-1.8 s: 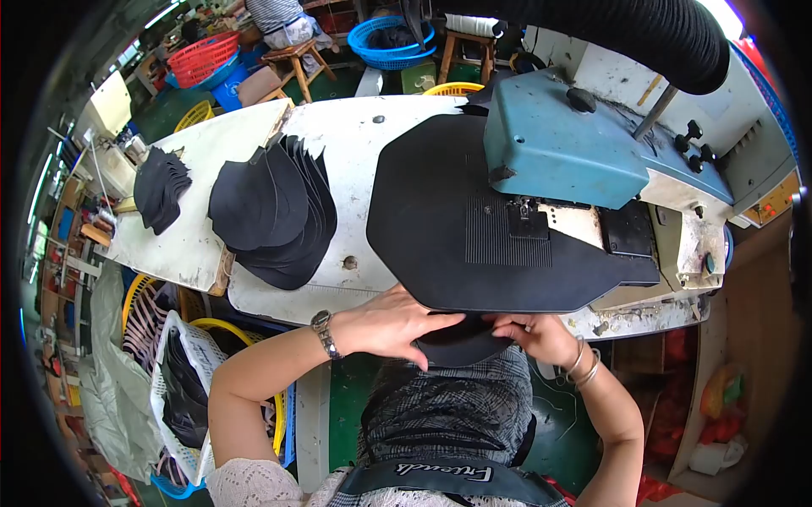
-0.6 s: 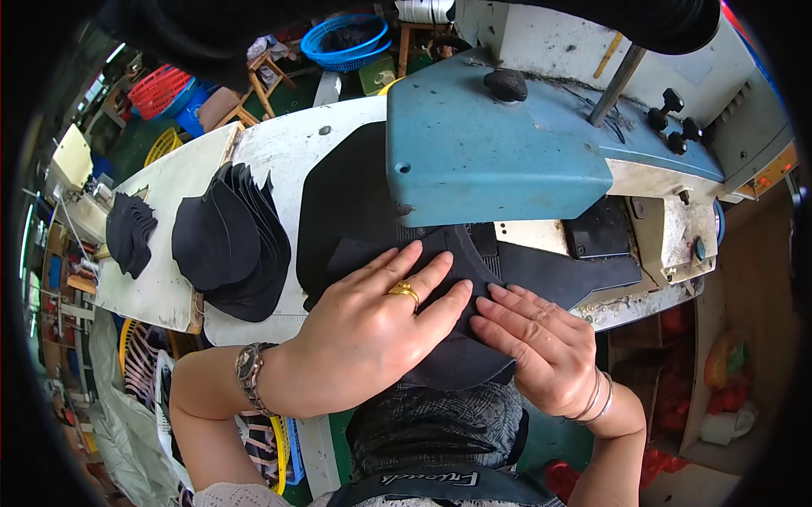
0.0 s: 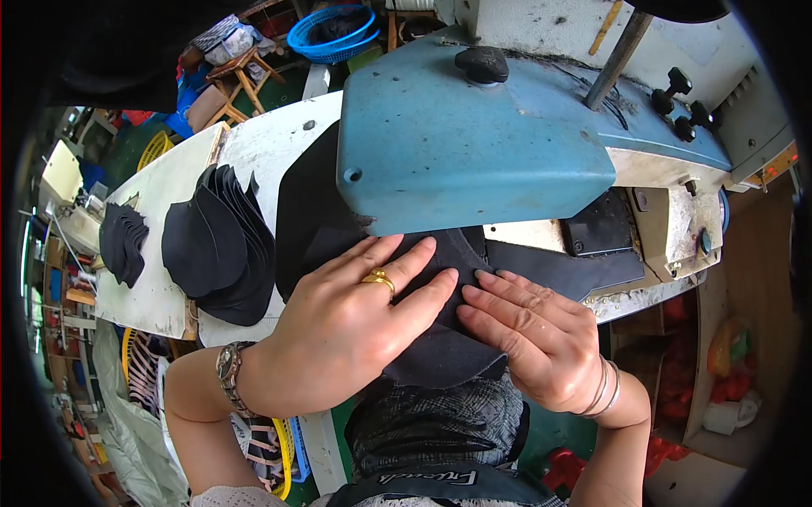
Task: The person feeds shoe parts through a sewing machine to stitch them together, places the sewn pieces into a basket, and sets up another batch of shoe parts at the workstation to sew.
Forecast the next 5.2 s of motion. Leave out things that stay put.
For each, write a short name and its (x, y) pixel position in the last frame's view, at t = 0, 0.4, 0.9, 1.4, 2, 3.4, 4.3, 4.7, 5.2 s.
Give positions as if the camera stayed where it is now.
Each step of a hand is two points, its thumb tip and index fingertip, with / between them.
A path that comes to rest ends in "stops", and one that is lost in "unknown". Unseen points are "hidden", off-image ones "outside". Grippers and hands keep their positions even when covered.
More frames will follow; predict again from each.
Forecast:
black fabric shoe upper: (433, 302) (418, 291) (400, 260) (387, 246) (329, 261) (204, 244) stops
black fabric shoe upper: hidden hidden (422, 370) (422, 370) (422, 370) (403, 349) (412, 353) (434, 325) (437, 307)
left hand: (393, 314)/(441, 276) (384, 285)/(424, 257) (354, 239)/(397, 226) (348, 182)/(379, 152) (294, 241)/(335, 237) (309, 354)/(297, 288) (376, 366)/(365, 360) (403, 335)/(438, 290) (403, 317)/(442, 267)
right hand: (491, 339)/(471, 307) (504, 336)/(483, 291) (505, 319)/(480, 260) (437, 322)/(460, 238) (472, 282)/(467, 253) (461, 369)/(450, 358) (470, 383)/(446, 362) (492, 352)/(474, 317) (497, 331)/(481, 293)

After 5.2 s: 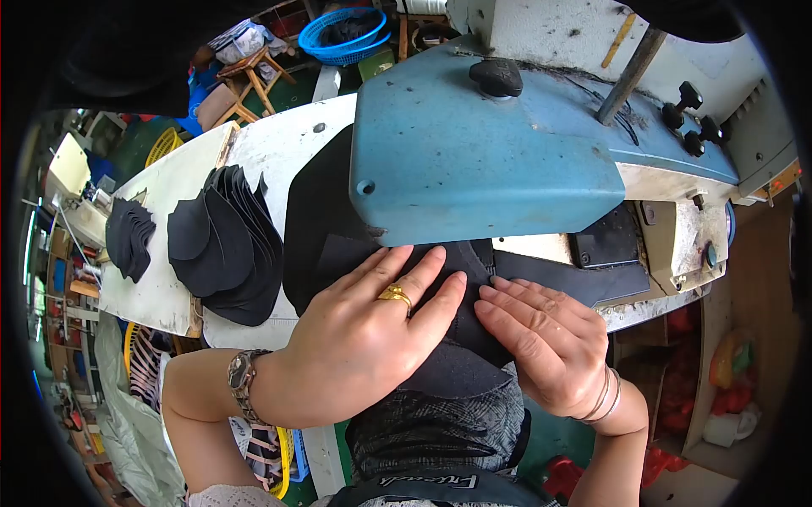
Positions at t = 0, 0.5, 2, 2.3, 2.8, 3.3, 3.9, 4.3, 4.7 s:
black fabric shoe upper: (444, 317) (424, 297) (333, 341) (317, 412) (211, 243) stops
black fabric shoe upper: hidden (430, 380) (430, 380) (416, 373) (402, 366) (415, 366) (385, 468) (427, 334) (439, 321)
left hand: (410, 324)/(450, 277) (391, 280)/(438, 258) (321, 348)/(332, 347) (322, 418)/(335, 426) (220, 259)/(194, 217) (370, 399)/(390, 347) (306, 438)/(301, 443) (397, 363)/(408, 338) (405, 349)/(442, 306)
right hand: (503, 341)/(488, 303) (505, 335)/(495, 281) (466, 306)/(465, 276) (400, 377)/(420, 374) (449, 382)/(425, 350) (460, 357)/(461, 342) (453, 459)/(427, 446) (477, 381)/(459, 351) (488, 363)/(473, 328)

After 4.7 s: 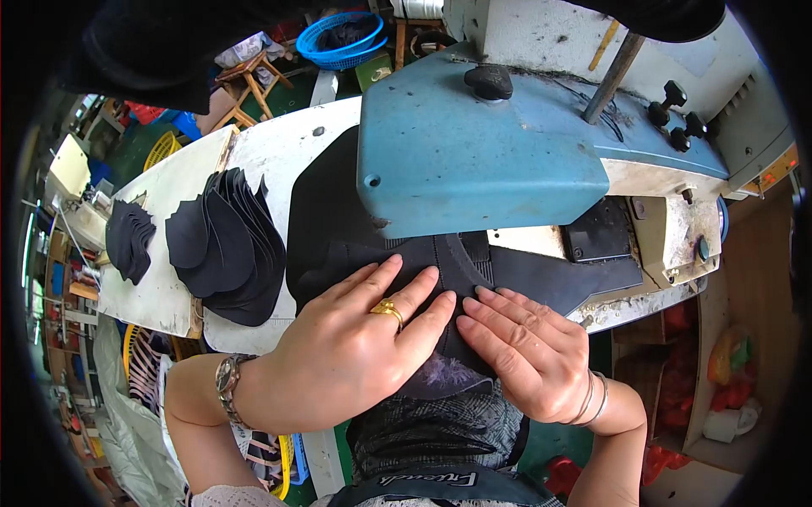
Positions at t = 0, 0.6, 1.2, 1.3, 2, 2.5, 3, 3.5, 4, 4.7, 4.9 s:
black fabric shoe upper: (438, 313) (446, 309) (431, 289) (426, 284) (395, 250) (335, 204) (316, 351) (205, 255) (204, 244) stops
black fabric shoe upper: (429, 367) (429, 367) (429, 367) (429, 367) (429, 367) (429, 367) (429, 367) (415, 357) (368, 471) (438, 346) (442, 332)
left hand: (406, 341)/(440, 298) (401, 333)/(445, 293) (379, 300)/(436, 280) (375, 286)/(430, 270) (328, 195)/(380, 188) (306, 189)/(357, 173) (319, 384)/(347, 388) (240, 290)/(197, 228) (345, 431)/(344, 432) (406, 324)/(427, 296) (413, 312)/(437, 282)
right hand: (485, 353)/(470, 319) (491, 346)/(475, 310) (503, 335)/(487, 291) (508, 337)/(487, 287) (507, 297)/(462, 248) (493, 273)/(484, 252) (446, 321)/(438, 305) (458, 367)/(435, 343) (432, 456)/(397, 451) (487, 384)/(475, 356) (500, 375)/(483, 340)

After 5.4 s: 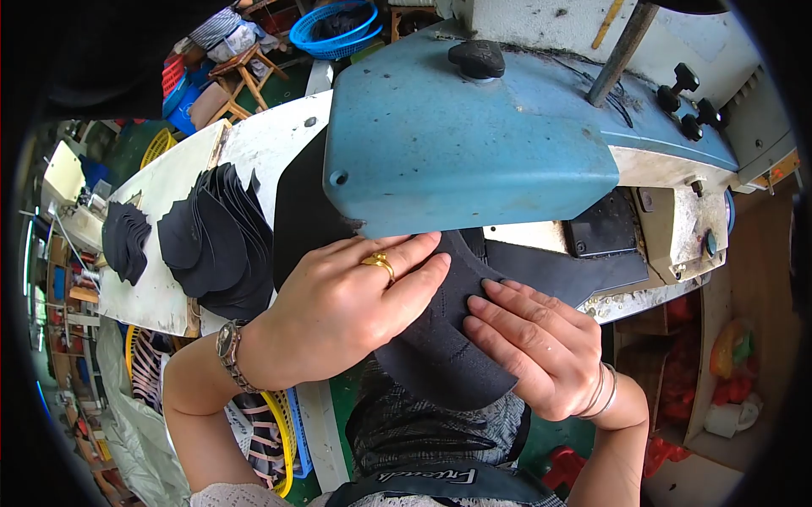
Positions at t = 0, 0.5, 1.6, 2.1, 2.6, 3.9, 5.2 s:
black fabric shoe upper: (434, 317) (413, 283) (311, 193) (313, 356) (288, 440) (198, 242) (198, 242)
left hand: (397, 292)/(432, 260) (387, 252)/(422, 234) (356, 132)/(372, 101) (296, 356)/(301, 379) (295, 421)/(282, 429) (394, 387)/(417, 334) (400, 343)/(403, 320)
right hand: (494, 351)/(481, 319) (516, 332)/(494, 280) (488, 278)/(472, 241) (403, 331)/(399, 299) (352, 356)/(390, 386) (457, 353)/(449, 360) (477, 369)/(455, 329)

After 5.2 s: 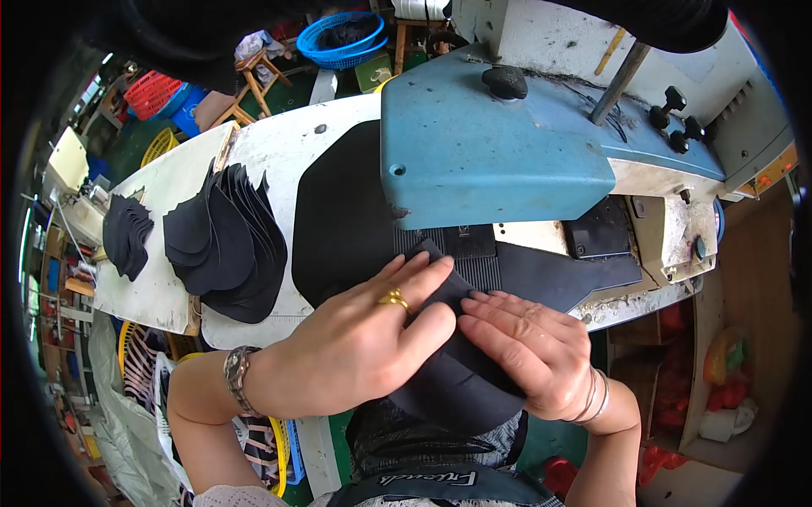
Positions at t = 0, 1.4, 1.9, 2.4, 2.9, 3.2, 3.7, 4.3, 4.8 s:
black fabric shoe upper: (444, 349) (442, 280) (423, 252) (356, 230) (329, 271) (313, 364) (160, 272) (205, 238) (205, 238)
black fabric shoe upper: hidden hidden (426, 363) (426, 363) (426, 363) (426, 363) (426, 363) (401, 367) (366, 445)
left hand: (419, 333)/(424, 311) (408, 261)/(446, 244) (355, 206)/(400, 192) (377, 161)/(401, 121) (305, 251)/(321, 246) (308, 345)/(315, 357) (153, 260)/(147, 251) (348, 390)/(352, 327) (352, 430)/(365, 437)
right hand: (490, 358)/(472, 318) (519, 330)/(502, 275) (518, 308)/(496, 256) (506, 274)/(468, 226) (494, 265)/(487, 243) (405, 328)/(409, 304) (405, 427)/(416, 423) (443, 375)/(434, 356) (442, 435)/(413, 418)

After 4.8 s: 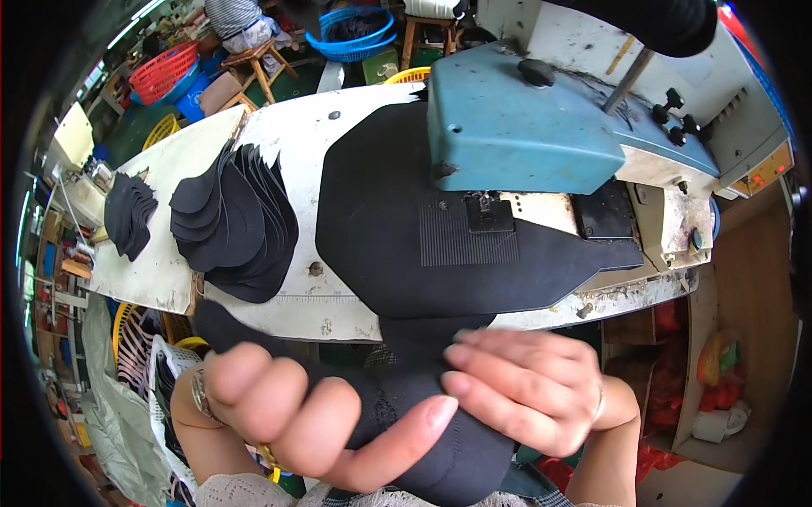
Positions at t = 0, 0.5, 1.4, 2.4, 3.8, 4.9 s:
black fabric shoe upper: (400, 406) (467, 297) (464, 272) (433, 228) (359, 385) (196, 424)
left hand: (386, 390)/(406, 390) (424, 290)/(471, 252) (425, 273)/(471, 232) (385, 186)/(415, 162) (359, 387)/(375, 387) (212, 375)/(238, 365)
right hand: (474, 393)/(451, 371) (509, 331)/(498, 301) (517, 302)/(506, 263) (529, 268)/(510, 219) (431, 315)/(449, 317) (467, 437)/(475, 442)

